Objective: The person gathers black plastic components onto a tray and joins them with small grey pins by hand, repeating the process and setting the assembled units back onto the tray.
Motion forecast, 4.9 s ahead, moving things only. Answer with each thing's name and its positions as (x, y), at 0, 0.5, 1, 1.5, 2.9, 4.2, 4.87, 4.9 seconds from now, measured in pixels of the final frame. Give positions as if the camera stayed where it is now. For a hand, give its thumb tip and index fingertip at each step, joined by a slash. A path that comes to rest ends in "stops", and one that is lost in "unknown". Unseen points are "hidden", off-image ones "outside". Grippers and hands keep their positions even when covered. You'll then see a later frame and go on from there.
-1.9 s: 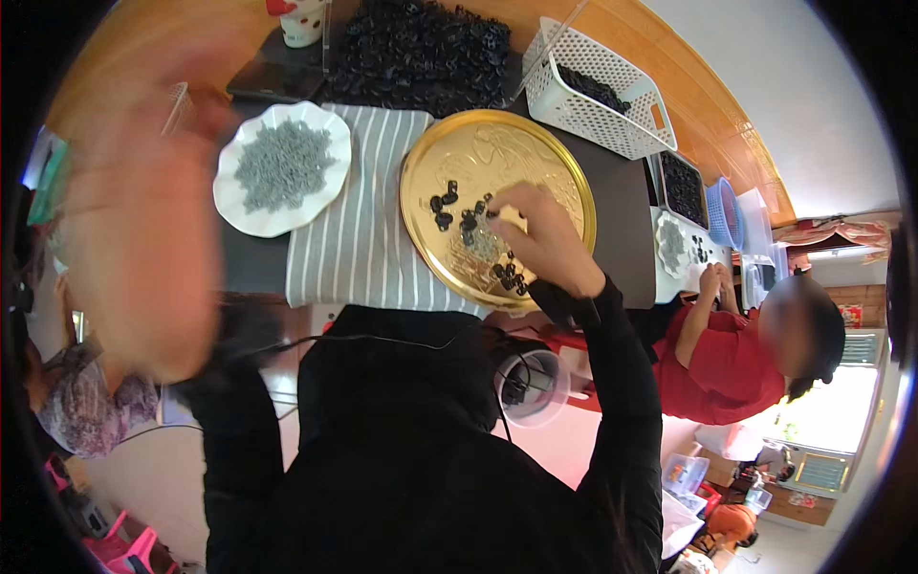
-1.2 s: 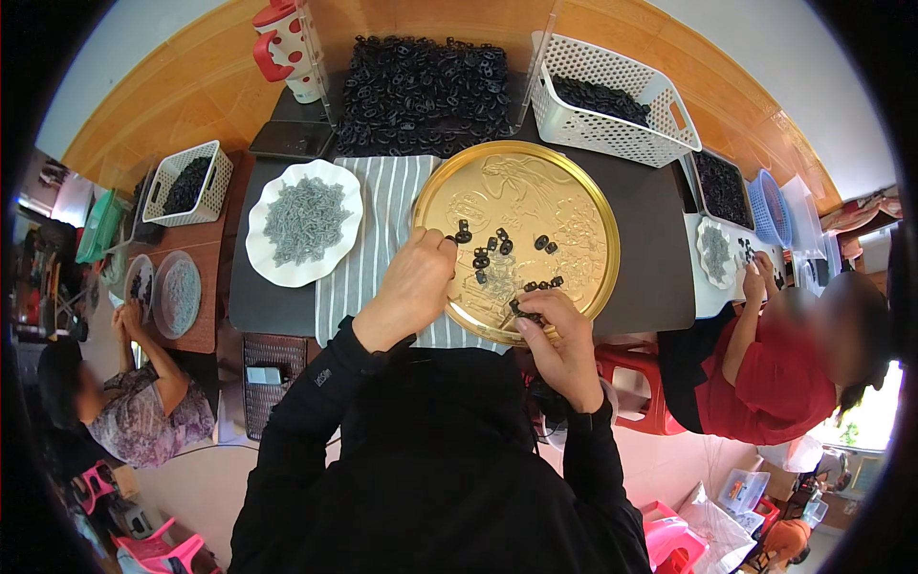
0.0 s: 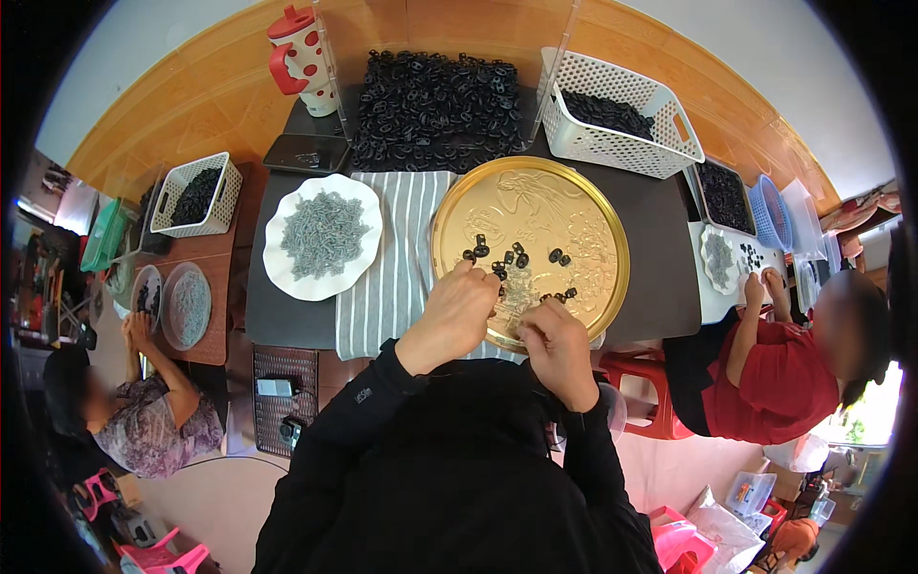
black plastic clip half: hidden (464, 298) (464, 312) (471, 322) (484, 331) (485, 335) (433, 299) (428, 299)
left hand: (487, 308)/(485, 299) (466, 303)/(466, 291) (458, 317)/(465, 302) (464, 325)/(473, 311) (478, 334)/(488, 317) (479, 341)/(489, 326) (435, 311)/(438, 291) (426, 307)/(430, 287)
right hand: (528, 326)/(530, 318) (509, 336)/(509, 332) (513, 338)/(513, 335) (513, 330)/(509, 320) (538, 330)/(537, 322) (493, 336)/(497, 339) (518, 320)/(515, 308) (509, 318)/(504, 305)

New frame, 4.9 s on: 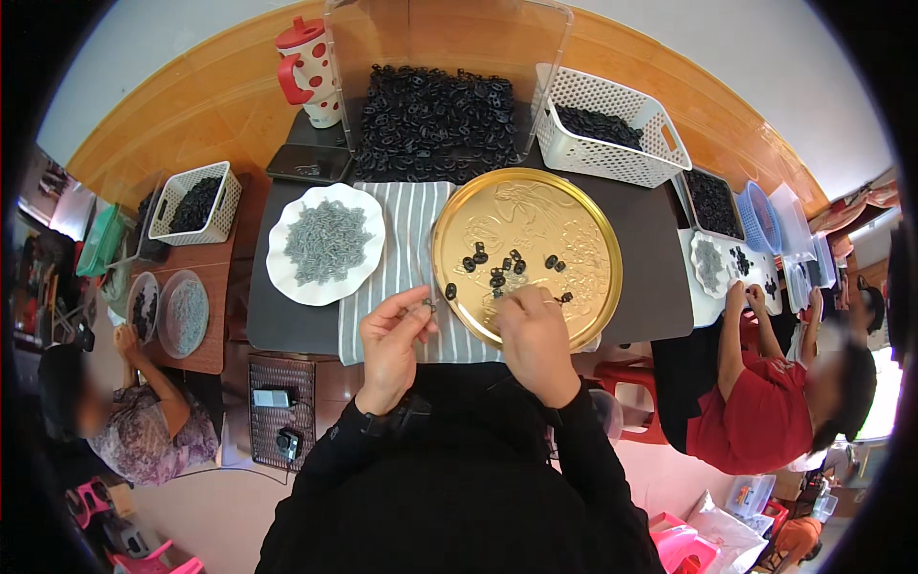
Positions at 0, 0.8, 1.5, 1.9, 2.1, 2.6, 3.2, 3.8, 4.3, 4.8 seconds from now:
black plastic clip half: (429, 303) (451, 316) (469, 328) (468, 331) stops
black plastic clip half: (450, 291) (453, 306) (486, 326) (484, 328) (479, 329) (478, 333) stops
right hand: (508, 321)/(503, 309) (472, 316)/(464, 311) (492, 320)/(479, 311) (490, 323)/(477, 316) (487, 323)/(476, 316) (485, 326)/(481, 323) (487, 327)/(482, 323) stops

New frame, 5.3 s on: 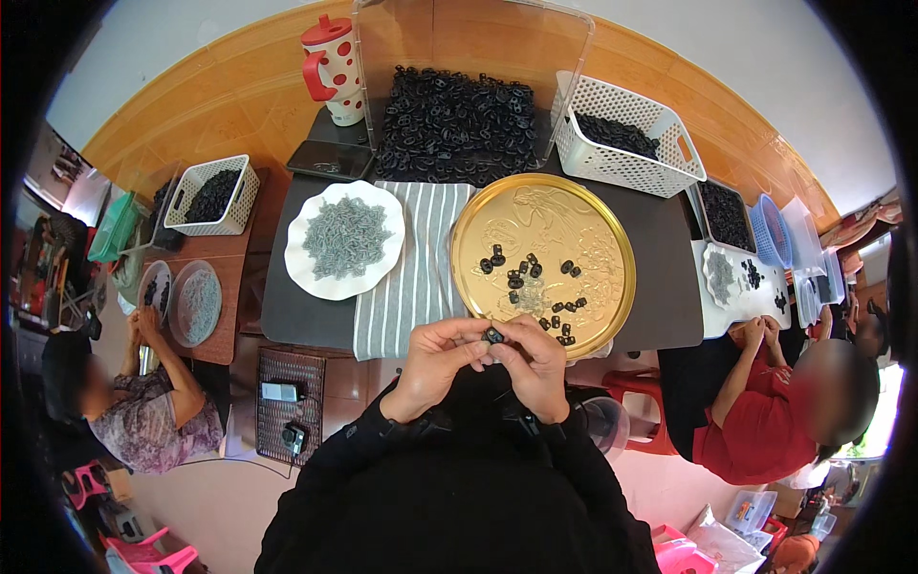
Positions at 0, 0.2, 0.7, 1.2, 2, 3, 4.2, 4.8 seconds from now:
black plastic clip half: (489, 336) (490, 337) (491, 347) (486, 349) (648, 100) hidden hidden hidden
black plastic clip half: (495, 336) (496, 337) (495, 347) (490, 348) (648, 100) hidden hidden hidden
left hand: (482, 344)/(489, 322) (487, 348)/(494, 324) (490, 357)/(500, 332) (484, 354)/(492, 334) (482, 349)/(488, 323) (471, 346)/(477, 329) (467, 338)/(475, 323) (461, 336)/(469, 321)
right hand: (495, 347)/(494, 323) (500, 348)/(498, 328) (506, 348)/(499, 341) (499, 348)/(495, 345) (659, 141)/(648, 131) (508, 263)/(510, 256) (637, 570)/(646, 554) (658, 522)/(665, 511)

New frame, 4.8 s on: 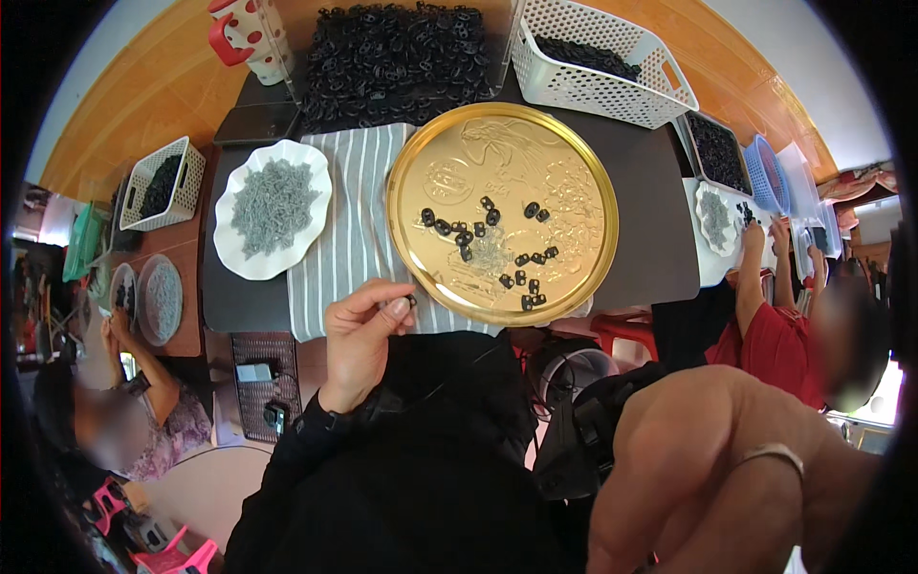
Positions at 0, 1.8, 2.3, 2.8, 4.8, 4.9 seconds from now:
left hand: (408, 306)/(415, 287) (389, 296)/(398, 278) (402, 294)/(409, 274) (406, 296)/(418, 280) stops

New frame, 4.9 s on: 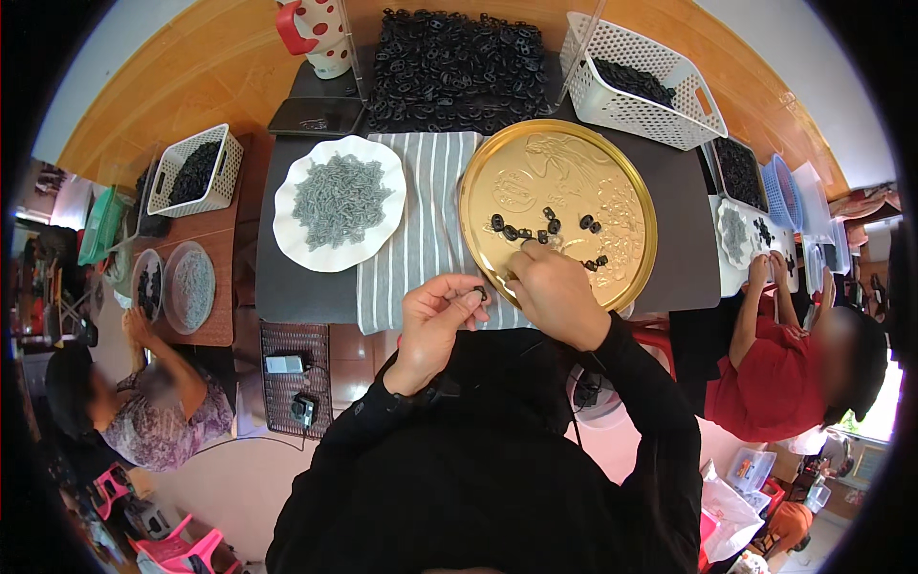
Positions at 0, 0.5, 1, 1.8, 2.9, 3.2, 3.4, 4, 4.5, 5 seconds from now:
black plastic clip half: (479, 293) (487, 294) (508, 292) (505, 293) (487, 280) (486, 278) (486, 281) (505, 288) (499, 290) (497, 291)
black plastic clip half: hidden hidden hidden hidden hidden hidden (536, 252) (517, 283) (523, 282) (514, 286)
left hand: (474, 295)/(481, 282) (481, 296)/(488, 283) (503, 294)/(510, 280) (498, 294)/(505, 281) (483, 287)/(490, 268) (484, 287)/(489, 270) (482, 288)/(488, 270) (499, 295)/(508, 275) (494, 299)/(501, 279) (492, 299)/(498, 280)
right hand: (518, 280)/(523, 275) (521, 277)/(522, 267) (524, 294)/(524, 292) (520, 294)/(522, 293) (540, 245)/(543, 235) (535, 246)/(534, 237) (539, 249)/(535, 240) (524, 290)/(514, 276) (535, 286)/(528, 269) (524, 293)/(521, 278)

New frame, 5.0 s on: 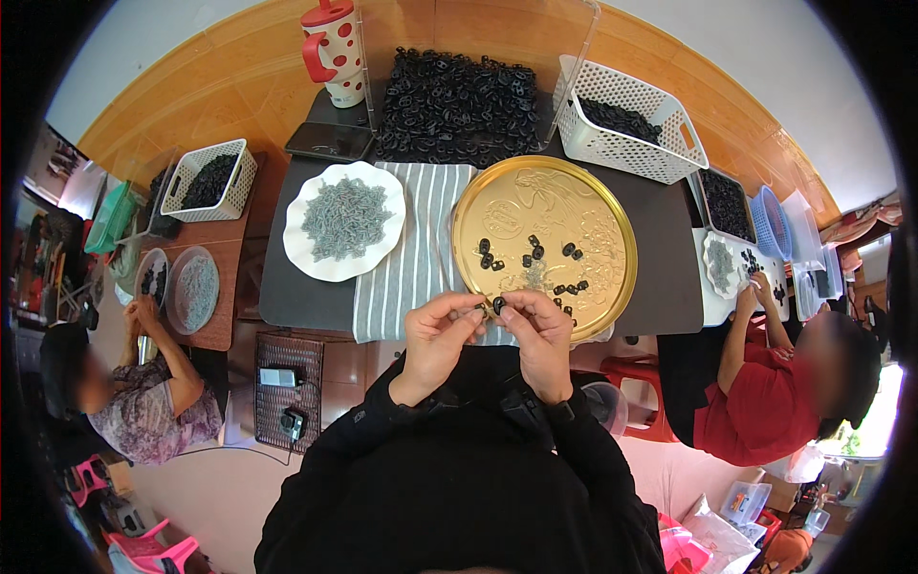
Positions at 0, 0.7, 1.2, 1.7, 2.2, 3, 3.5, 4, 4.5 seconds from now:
black plastic clip half: (482, 309) (484, 310) (488, 311) (488, 319) (487, 325) (493, 324) (490, 328) (494, 332) (649, 105)
black plastic clip half: (498, 304) (498, 307) (495, 311) (494, 317) (492, 323) (499, 325) (495, 329) (497, 334) (649, 105)
left hand: (477, 316)/(483, 298) (478, 317)/(485, 302) (482, 320)/(488, 302) (485, 327)/(490, 308) (483, 333)/(489, 316) (482, 329)/(492, 310) (479, 334)/(487, 316) (486, 336)/(494, 322) (465, 394)/(479, 362)
right hand: (507, 312)/(504, 297) (507, 315)/(504, 300) (502, 319)/(499, 308) (502, 323)/(498, 312) (501, 328)/(498, 320) (493, 335)/(498, 315) (489, 340)/(498, 314) (498, 338)/(501, 317) (661, 130)/(649, 125)

